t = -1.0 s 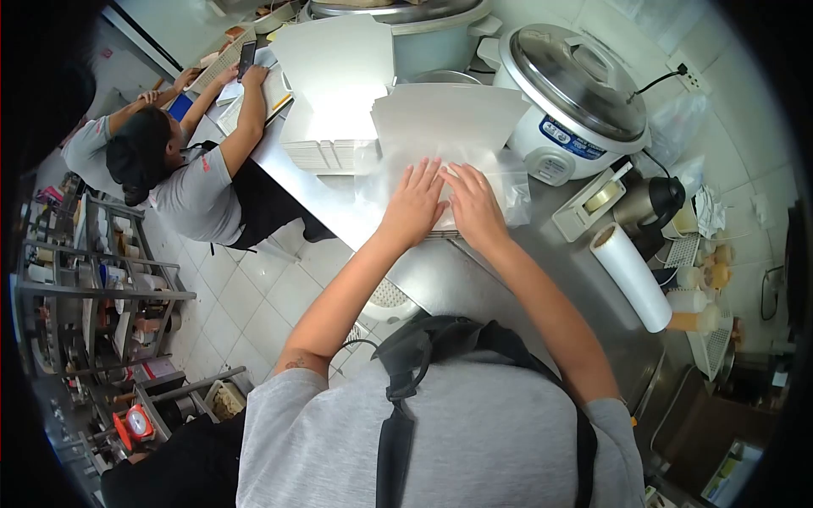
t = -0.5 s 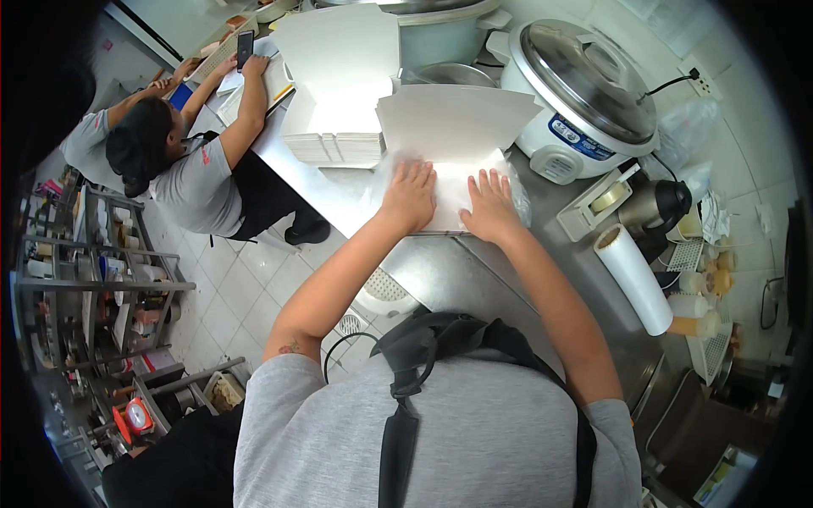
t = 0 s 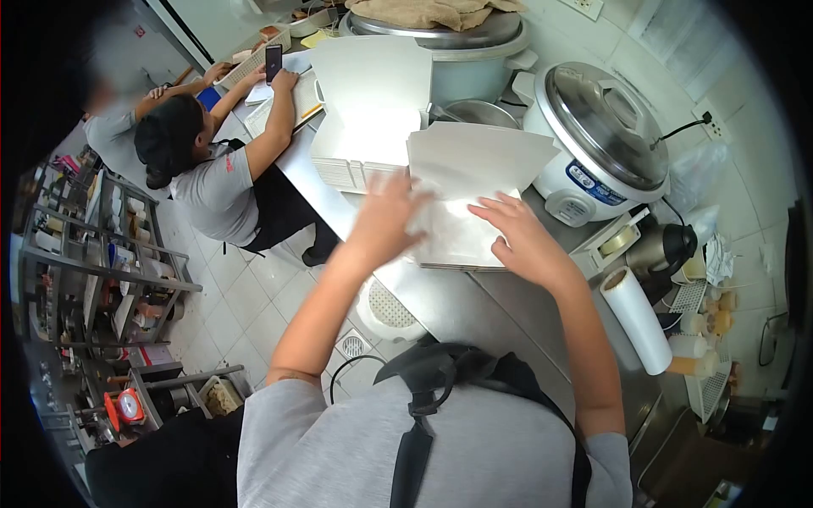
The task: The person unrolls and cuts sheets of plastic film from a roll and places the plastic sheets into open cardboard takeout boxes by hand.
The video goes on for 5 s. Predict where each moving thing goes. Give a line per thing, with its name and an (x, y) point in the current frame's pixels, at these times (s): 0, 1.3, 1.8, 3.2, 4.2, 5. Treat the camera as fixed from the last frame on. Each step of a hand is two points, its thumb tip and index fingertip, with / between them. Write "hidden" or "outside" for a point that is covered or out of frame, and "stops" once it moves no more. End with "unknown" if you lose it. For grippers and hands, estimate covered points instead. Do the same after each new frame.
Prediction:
white cardboard takeout box: (371, 108) (370, 102) (441, 153) (480, 190) stops
small piece of clear tape: hidden hidden hidden hidden (589, 269) (535, 270)
left hand: (418, 234)/(427, 189) (368, 159)/(375, 153) (474, 256)/(504, 244) (474, 260)/(477, 224) (473, 255)/(476, 223) (535, 278)/(539, 255)
right hand: (501, 245)/(474, 209) (355, 438)/(357, 430) (358, 436)/(355, 427) (596, 261)/(596, 258) (596, 270)/(587, 262) (561, 288)/(539, 269)

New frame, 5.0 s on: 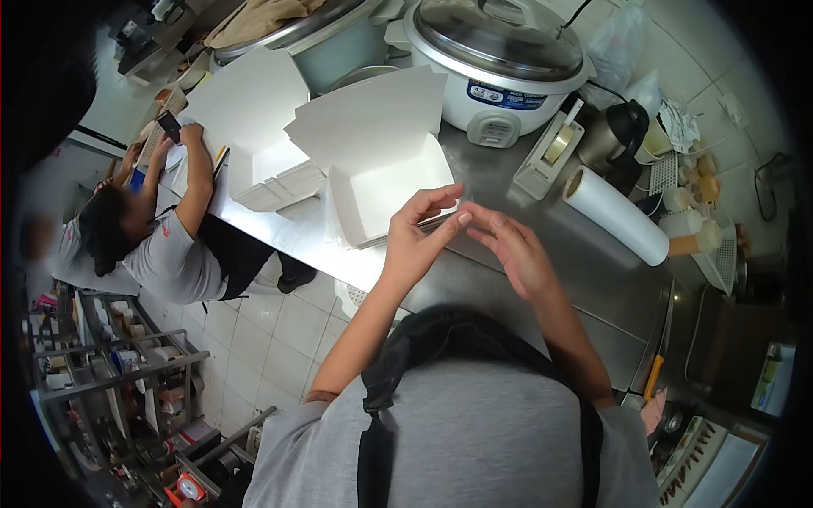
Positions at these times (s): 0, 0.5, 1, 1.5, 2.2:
small piece of clear tape: (461, 208) (452, 223) (454, 233) (449, 227) (453, 222)
left hand: (463, 217)/(459, 192) (439, 224)/(443, 212) (441, 232)/(439, 208) (441, 229)/(437, 204) (429, 240)/(439, 209)
right hand: (496, 215)/(467, 205) (471, 227)/(457, 212) (467, 236)/(450, 224) (466, 220)/(456, 218) (462, 215)/(460, 218)

